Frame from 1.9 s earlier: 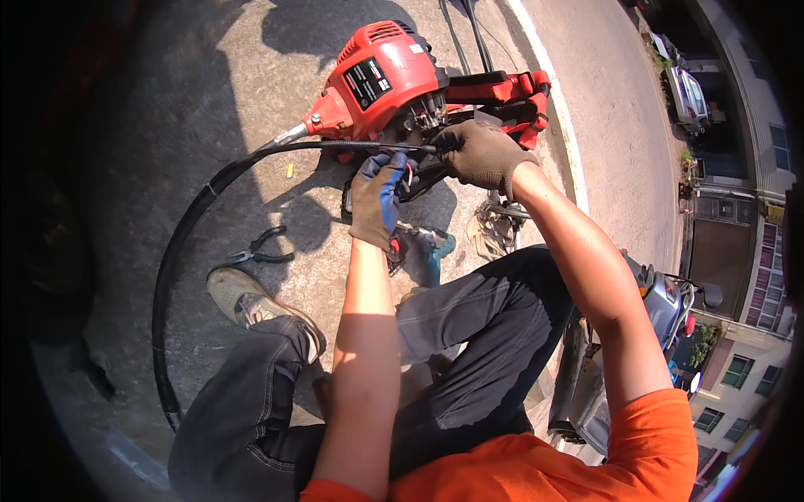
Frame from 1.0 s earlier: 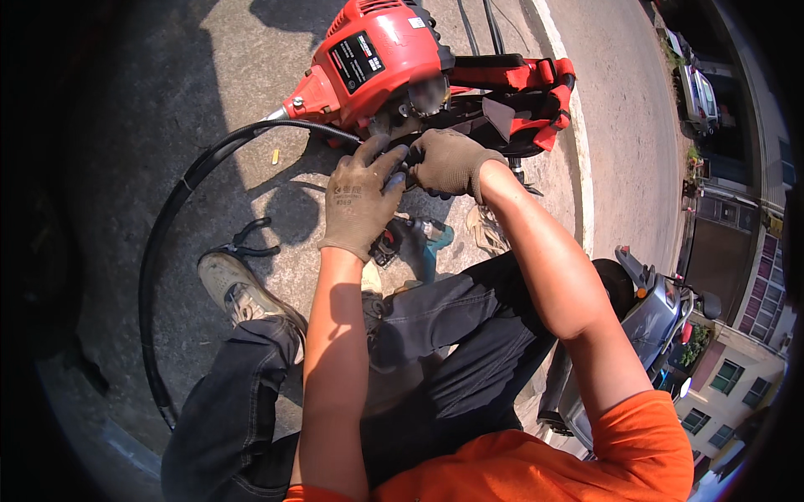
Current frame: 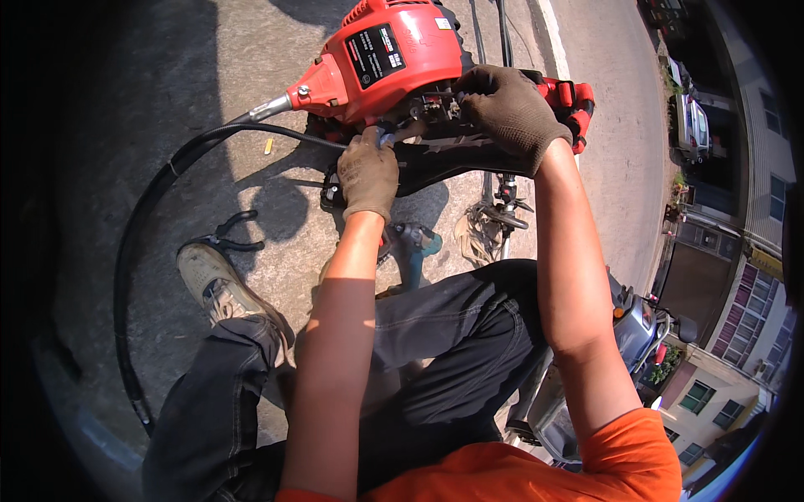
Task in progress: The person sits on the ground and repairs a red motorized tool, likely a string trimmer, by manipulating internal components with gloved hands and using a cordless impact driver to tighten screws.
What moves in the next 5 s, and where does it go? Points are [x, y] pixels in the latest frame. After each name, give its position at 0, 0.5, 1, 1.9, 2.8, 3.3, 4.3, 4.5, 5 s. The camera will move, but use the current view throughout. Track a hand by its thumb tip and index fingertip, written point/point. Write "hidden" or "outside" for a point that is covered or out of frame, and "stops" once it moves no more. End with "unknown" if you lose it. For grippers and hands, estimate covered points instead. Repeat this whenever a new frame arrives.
black throttle cable: [301, 136] [307, 132] [310, 129] [305, 124] [316, 130] [301, 128] [328, 127] [277, 133] [293, 119]
left hand: [385, 140]/[374, 134] [392, 137]/[380, 132] [406, 145]/[389, 132] [400, 114]/[406, 114] [393, 120]/[413, 108] [362, 112]/[377, 107] [388, 116]/[399, 115] [342, 111]/[349, 112] [374, 104]/[390, 100]
right hand: [468, 98]/[466, 90] [466, 99]/[463, 92] [457, 102]/[462, 93] [439, 118]/[461, 104] [438, 116]/[445, 101] [422, 114]/[449, 85] [441, 123]/[462, 99] [407, 114]/[428, 89] [415, 99]/[430, 80]

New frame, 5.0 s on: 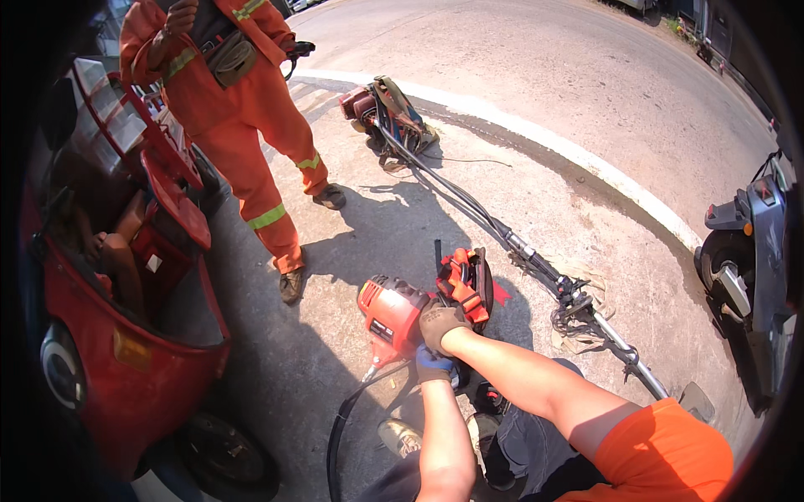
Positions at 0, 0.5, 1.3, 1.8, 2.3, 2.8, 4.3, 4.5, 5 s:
black throttle cable: [387, 373] [372, 385] [359, 402] [363, 419] [369, 440] [376, 465] stops
left hand: [434, 329]/[441, 320] [442, 338]/[441, 337] [424, 343]/[424, 343] [394, 366]/[403, 369] [364, 432]/[370, 443] [399, 426]/[408, 417] [439, 431]/[447, 422] [434, 421]/[443, 413] [423, 434]/[433, 428]
right hand: [434, 325]/[437, 304] [445, 329]/[449, 302] [429, 335]/[431, 302] [443, 315]/[447, 295] [444, 322]/[447, 299] [458, 312]/[464, 290] [431, 335]/[434, 322] [411, 298]/[414, 256] unknown

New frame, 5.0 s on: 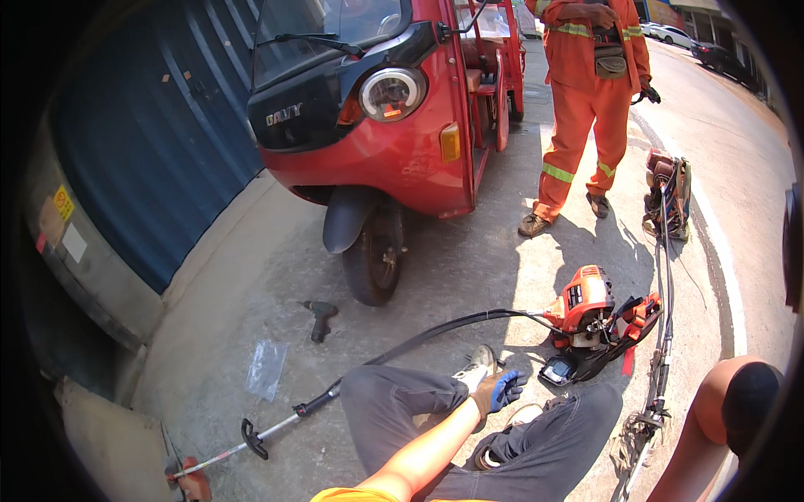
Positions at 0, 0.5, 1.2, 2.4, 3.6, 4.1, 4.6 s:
left hand: [514, 371]/[523, 375] [504, 370]/[516, 373] [516, 365]/[523, 368] [568, 345]/[574, 349] [576, 336]/[581, 343] [582, 335]/[586, 340] [582, 331]/[584, 334]
right hand: [555, 422]/[520, 350] [538, 440]/[492, 354] [600, 251]/[619, 224] [587, 327]/[599, 325] unknown

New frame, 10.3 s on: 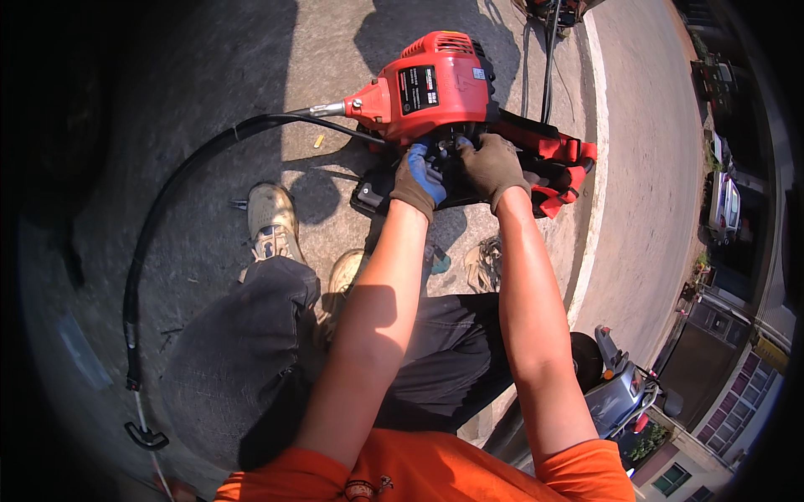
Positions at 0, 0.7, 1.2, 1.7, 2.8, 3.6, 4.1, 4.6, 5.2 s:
left hand: [429, 138]/[441, 132] [433, 150]/[442, 146] [434, 135]/[445, 134] [426, 148]/[434, 141] [411, 139]/[420, 136] [432, 171]/[422, 156] [427, 157]/[414, 153] stops
right hand: [461, 142]/[475, 145] [463, 155]/[471, 161] [458, 152]/[462, 152] [460, 145]/[468, 147] [448, 140]/[458, 140] [458, 144]/[470, 145] stops

